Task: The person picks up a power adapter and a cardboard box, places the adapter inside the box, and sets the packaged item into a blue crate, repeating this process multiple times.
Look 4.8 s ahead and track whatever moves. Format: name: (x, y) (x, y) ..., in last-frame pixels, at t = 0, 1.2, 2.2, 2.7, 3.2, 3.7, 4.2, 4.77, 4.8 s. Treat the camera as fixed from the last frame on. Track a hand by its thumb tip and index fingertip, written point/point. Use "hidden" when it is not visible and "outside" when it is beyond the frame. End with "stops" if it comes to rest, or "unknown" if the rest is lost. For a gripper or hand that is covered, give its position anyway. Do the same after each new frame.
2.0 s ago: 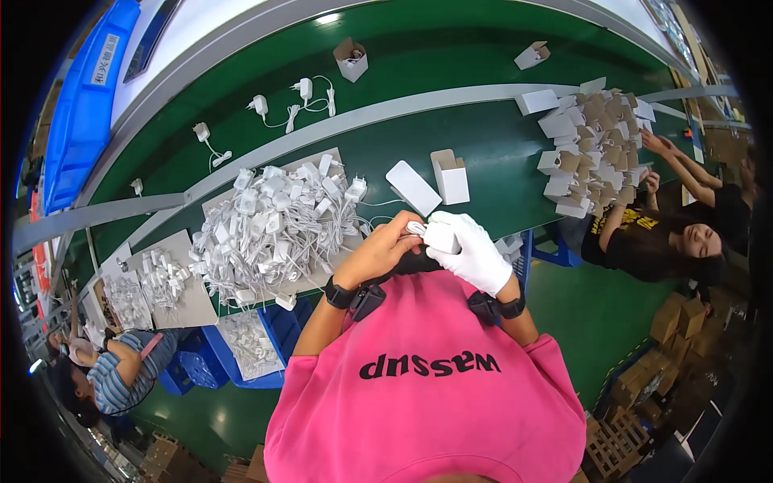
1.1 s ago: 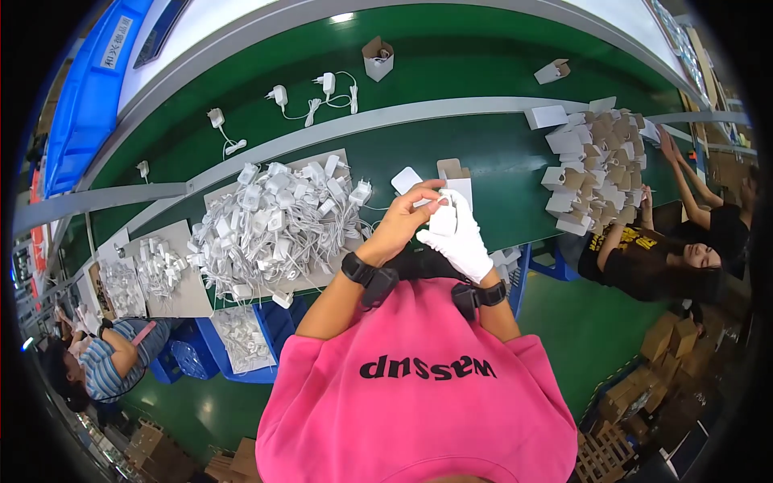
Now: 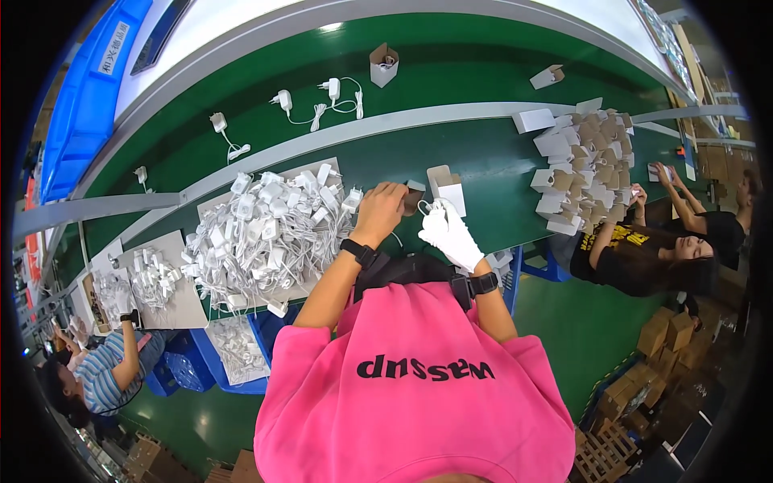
small white cardboard box: (411, 198) (421, 212) (428, 205) (408, 183) (311, 79) stops
white power adapter with cable: (284, 99) (284, 99) (284, 99) (284, 99) (284, 99) (339, 58) (435, 86) (494, 199) (492, 200)
left hand: (401, 200)/(405, 194) (411, 220)/(435, 200) (422, 214)/(434, 202) (403, 187)/(406, 183) (273, 108)/(270, 103) (336, 103)/(336, 100) (418, 173)/(440, 146) (425, 213)/(434, 206) (426, 209)/(436, 204)
right hand: (425, 233)/(431, 204) (428, 225)/(437, 212) (434, 230)/(428, 213) (437, 221)/(425, 201) (456, 207)/(452, 196) (458, 201)/(455, 190) (451, 176)/(440, 169) (490, 205)/(502, 180) (484, 209)/(498, 181)

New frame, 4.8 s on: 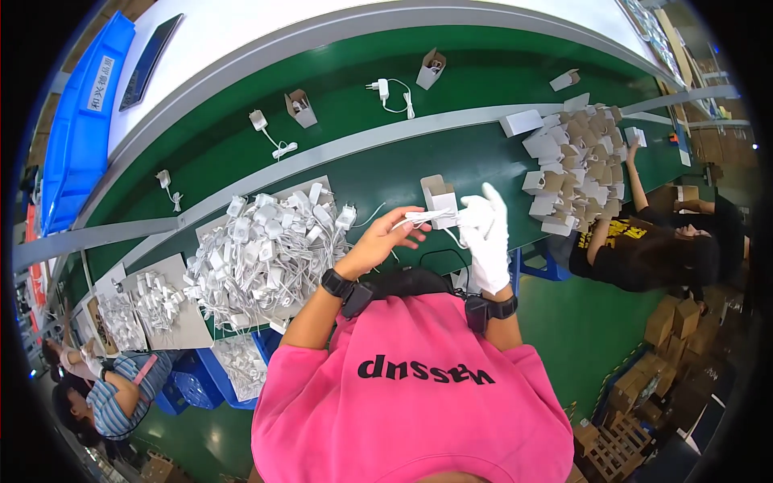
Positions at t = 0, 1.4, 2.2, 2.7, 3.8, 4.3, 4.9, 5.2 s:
white power adapter with cable: (472, 215) (456, 216) (468, 225) (444, 215) (440, 214) hidden hidden hidden
small white cardboard box: (440, 199) (440, 199) (441, 214) (436, 208) (441, 213) (442, 209) (283, 142) (270, 145)
white power adapter with cable: (383, 88) (383, 88) (383, 88) (383, 88) (383, 88) (383, 88) (445, 82) (432, 84)
left hand: (414, 223)/(424, 217) (444, 215)/(452, 209) (438, 215)/(433, 207) (430, 220)/(429, 205) (428, 228)/(429, 214) (434, 219)/(430, 202) (278, 139)/(272, 135) (262, 150)/(250, 142)
right hand: (471, 219)/(485, 190) (437, 237)/(447, 206) (455, 235)/(486, 207) (437, 229)/(455, 196) (433, 222)/(437, 209) (442, 224)/(445, 206) (458, 113)/(460, 107) (449, 110)/(450, 112)

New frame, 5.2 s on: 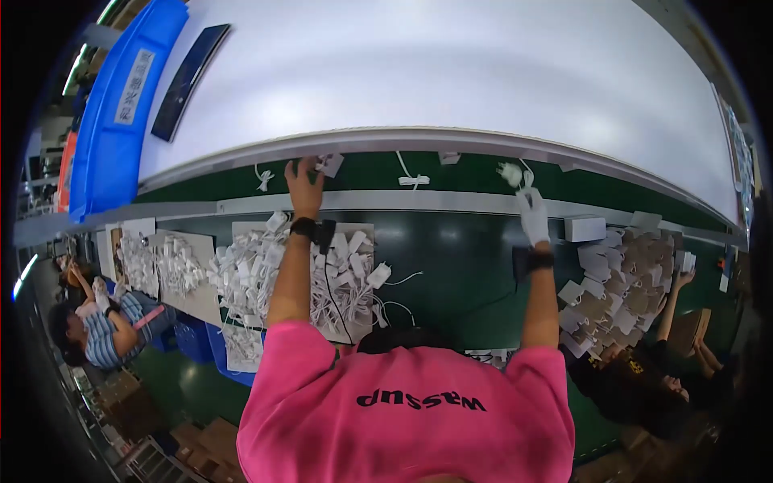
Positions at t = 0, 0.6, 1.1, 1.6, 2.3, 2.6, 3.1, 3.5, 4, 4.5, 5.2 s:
small white cardboard box: (327, 164) (363, 148) stops
white power adapter with cable: (511, 174) (313, 374) (314, 459) (297, 469) (394, 425) (428, 405) (596, 261) (563, 278) (508, 321) (453, 374) (397, 370)
small white cardboard box: (585, 229) (585, 229) (585, 229) (585, 229) (585, 229) (585, 229) (585, 229) (523, 252) (449, 294) (436, 295) (449, 293)
left hand: (317, 170)/(307, 159) (431, 286)/(438, 279) (428, 339)/(438, 328) (410, 354)/(420, 348) (402, 333)/(409, 322) (409, 308)/(412, 301) (427, 267)/(432, 261) (445, 261)/(449, 249) (445, 274)/(441, 249) (447, 306)/(449, 277) (434, 299)/(443, 284)
right hand: (518, 194)/(519, 194) (418, 336)/(417, 325) (491, 327)/(488, 289) (491, 334)/(499, 294) (399, 363)/(406, 351) (414, 333)/(423, 312) (550, 227)/(557, 218) (487, 280)/(501, 267) (457, 295)/(465, 293) (454, 311)/(457, 300) (440, 303)/(449, 294)

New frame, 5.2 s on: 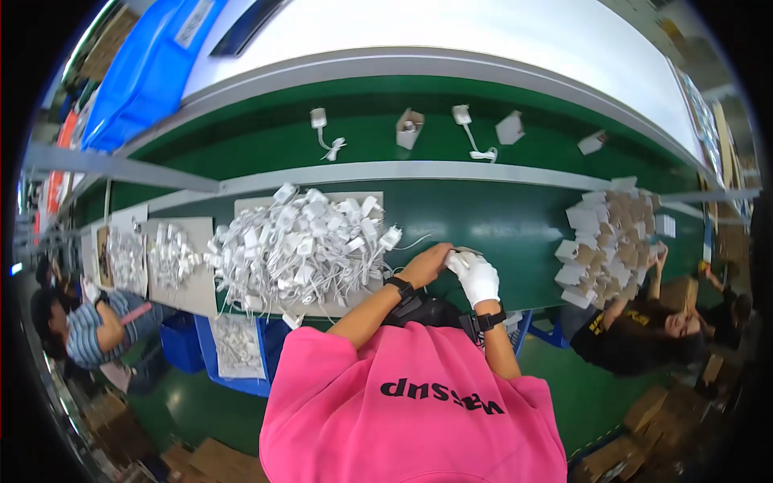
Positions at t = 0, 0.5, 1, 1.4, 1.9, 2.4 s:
small white cardboard box: (458, 255) (459, 250) (461, 248) (392, 159) (364, 145) (393, 108)
white power adapter with cable: (461, 115) (461, 115) (461, 115) (461, 115) (500, 151) (488, 156)
white power adapter with cable: (318, 117) (318, 117) (318, 117) (318, 117) (341, 128) (377, 145)
left hand: (442, 265)/(451, 248) (446, 262)/(453, 247) (448, 263)/(452, 247) (393, 173)/(381, 155) (368, 152)/(361, 145) (370, 111)/(366, 108)
right hand: (452, 263)/(458, 256) (455, 261)/(463, 258) (458, 261)/(455, 253) (489, 198)/(489, 183) (503, 166)/(502, 161) (542, 189)/(539, 181)

